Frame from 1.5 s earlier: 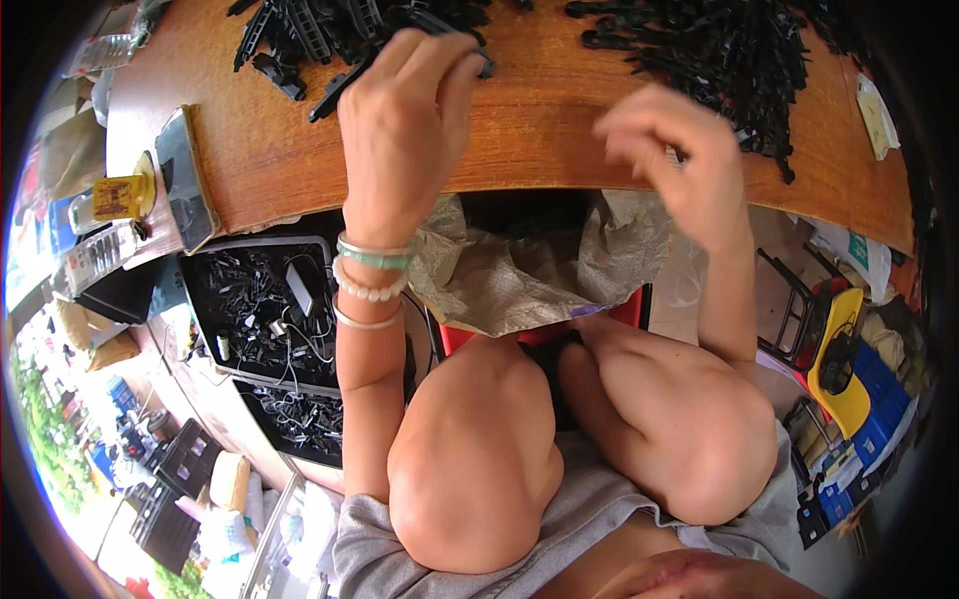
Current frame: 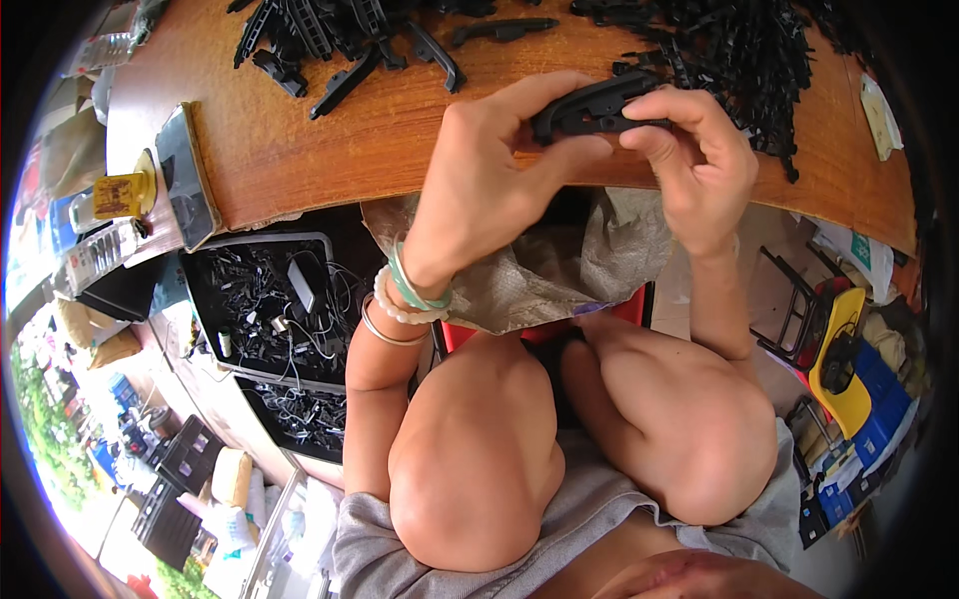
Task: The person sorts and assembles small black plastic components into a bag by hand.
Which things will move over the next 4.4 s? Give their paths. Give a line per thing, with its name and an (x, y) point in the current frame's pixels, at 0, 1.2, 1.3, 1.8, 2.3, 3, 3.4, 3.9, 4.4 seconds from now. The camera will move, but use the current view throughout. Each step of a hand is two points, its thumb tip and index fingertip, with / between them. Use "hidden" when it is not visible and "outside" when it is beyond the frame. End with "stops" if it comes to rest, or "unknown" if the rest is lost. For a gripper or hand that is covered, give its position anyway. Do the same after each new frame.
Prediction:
black plastic housing: (502, 28) (513, 31) (527, 34) (619, 88) (639, 126) hidden hidden hidden hidden
thin black plastic lever: hidden (652, 77) (644, 71) (640, 118) (652, 147) hidden hidden hidden hidden
black plastic housing: (436, 54) (436, 54) (436, 54) (436, 54) (436, 54) (450, 54) (443, 57) (604, 115) (615, 139)
thin black plastic lever: hidden hidden hidden hidden hidden hidden (664, 90) (620, 135) (638, 150)
left hand: (588, 136)/(579, 93) (522, 52)/(525, 27) (533, 49)/(538, 29) (603, 96)/(608, 94) (614, 153)/(628, 105) (448, 36)/(435, 48) (463, 73)/(435, 72) (619, 162)/(611, 101) (611, 164)/(615, 119)
right hand: (615, 124)/(625, 111) (658, 87)/(660, 65) (656, 68)/(652, 48) (636, 135)/(637, 104) (637, 145)/(648, 95) (641, 156)/(644, 135) (647, 101)/(672, 96) (628, 140)/(639, 117) (629, 154)/(637, 108)

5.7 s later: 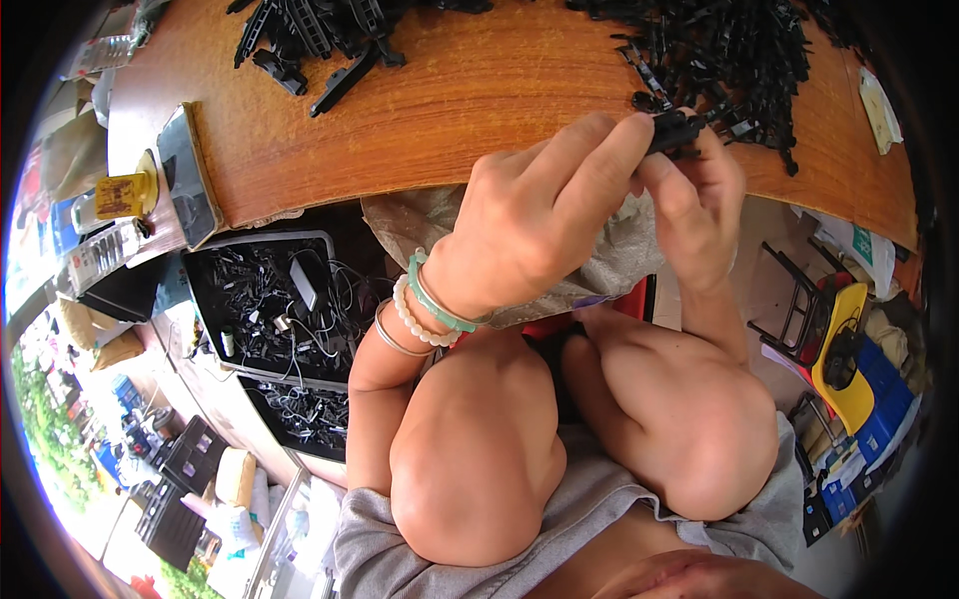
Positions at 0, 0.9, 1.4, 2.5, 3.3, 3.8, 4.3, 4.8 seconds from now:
black plastic housing: (343, 81) (432, 111) (530, 85) (591, 147) hidden hidden hidden hidden
thin black plastic lever: hidden (634, 68) (625, 97) (608, 161) hidden hidden hidden hidden
black plastic housing: hidden (415, 53) (415, 53) (415, 53) (471, 88) (565, 104) (583, 139) hidden
thin black plastic lever: hidden hidden hidden hidden (639, 52) (590, 124) (605, 149) hidden
left hand: (605, 167)/(643, 120) (462, 109)/(440, 98) (524, 82)/(524, 82) (587, 183)/(591, 120) (465, 83)/(451, 91) (574, 143)/(572, 94) (585, 165)/(584, 110) (391, 37)/(360, 68)
right hand: (642, 161)/(632, 134) (608, 72)/(639, 61) (629, 94)/(624, 47) (594, 166)/(606, 119) (620, 59)/(621, 32) (599, 136)/(597, 105) (595, 150)/(607, 104) (614, 94)/(604, 75)

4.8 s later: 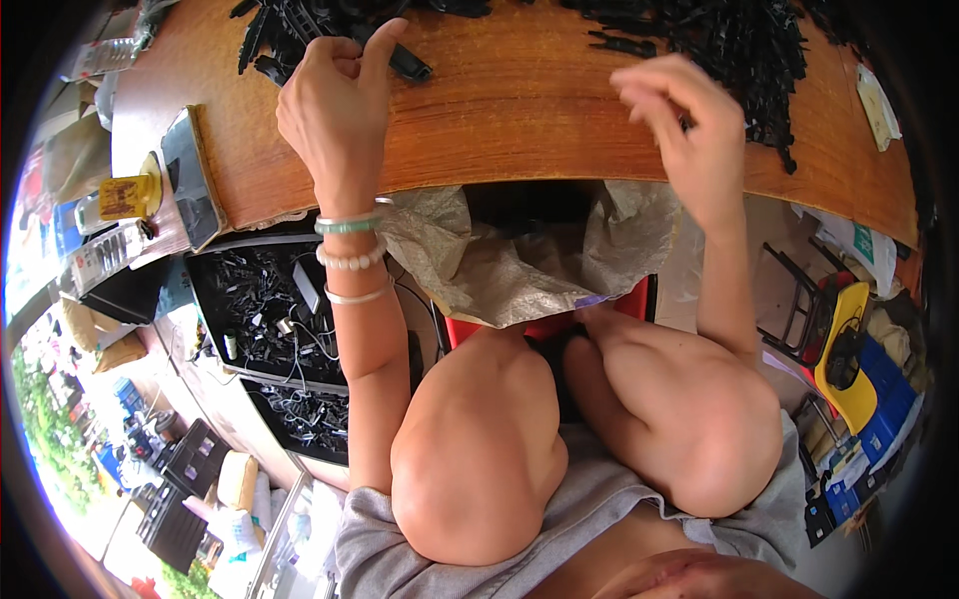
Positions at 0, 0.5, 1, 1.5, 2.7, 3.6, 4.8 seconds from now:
black plastic housing: (402, 60) (416, 75) (552, 107) (574, 109) (603, 131) hidden hidden
thin black plastic lever: (623, 43) (663, 40) (586, 133) (594, 133) (617, 142) hidden hidden
black plastic housing: hidden hidden hidden hidden hidden (423, 34) (626, 155)
thin black plastic lever: hidden hidden hidden hidden hidden (646, 82) (629, 171)
left hand: (406, 31)/(374, 62) (408, 76)/(384, 89) (541, 81)/(545, 82) (566, 142)/(565, 91) (595, 158)/(582, 103) (439, 26)/(427, 17) (607, 190)/(616, 132)
right hand: (627, 93)/(617, 74) (648, 53)/(644, 27) (611, 136)/(602, 115) (616, 118)/(625, 68) (614, 151)/(618, 127) (637, 100)/(650, 93) (614, 195)/(625, 108)

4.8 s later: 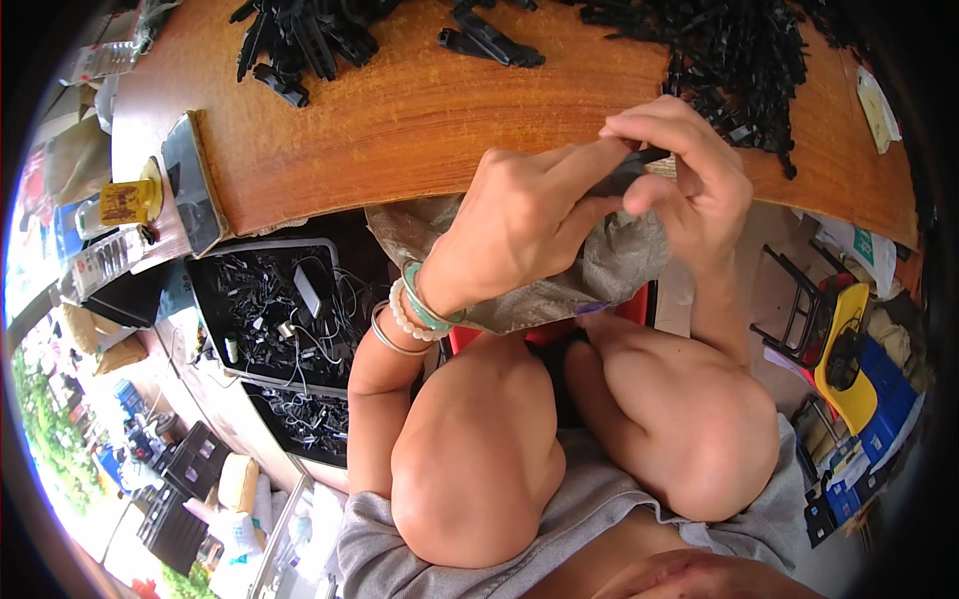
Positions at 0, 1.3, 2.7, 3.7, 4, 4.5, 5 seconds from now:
black plastic housing: (482, 30) (474, 18) (599, 140) hidden hidden hidden hidden
thin black plastic lever: hidden (660, 40) (617, 159) hidden hidden hidden hidden
black plastic housing: (491, 49) (491, 49) (491, 49) (506, 54) (520, 67) (587, 105) (606, 134)
thin black plastic lever: hidden hidden hidden (716, 73) (703, 58) (615, 124) (626, 153)
left hand: (607, 199)/(616, 141) (480, 31)/(450, 34) (595, 169)/(598, 124) (491, 61)/(483, 46) (528, 78)/(505, 68) (576, 99)/(577, 87) (593, 163)/(601, 113)
right hand: (614, 205)/(625, 119) (642, 26)/(653, 25) (605, 168)/(621, 107) (696, 59)/(708, 46) (672, 59)/(678, 38) (620, 133)/(611, 104) (621, 144)/(637, 99)

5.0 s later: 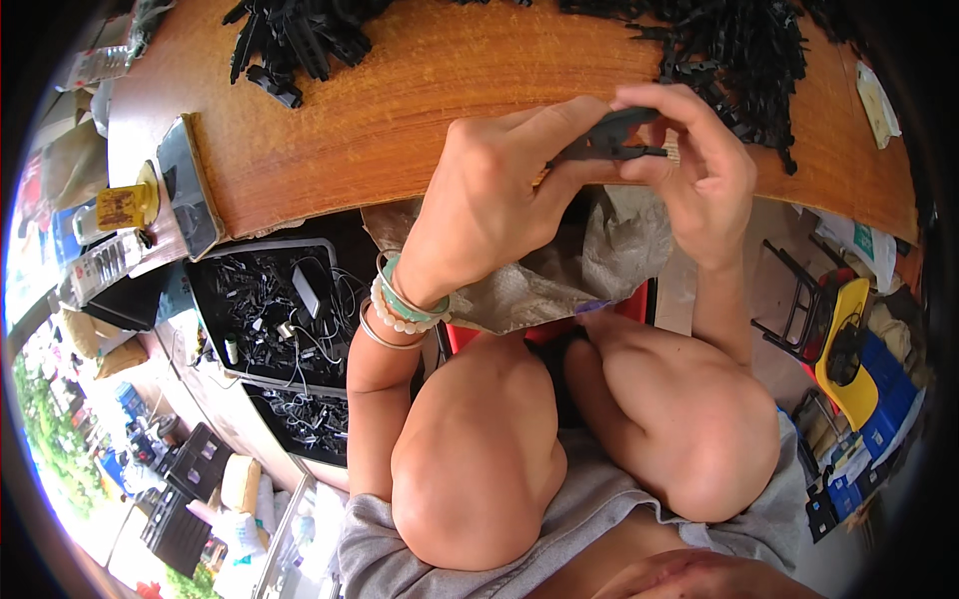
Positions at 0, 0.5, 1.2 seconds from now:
left hand: (590, 162)/(598, 111) (604, 165)/(602, 119) (520, 43)/(492, 5)
right hand: (618, 142)/(634, 95) (620, 146)/(632, 114) (603, 27)/(595, 5)

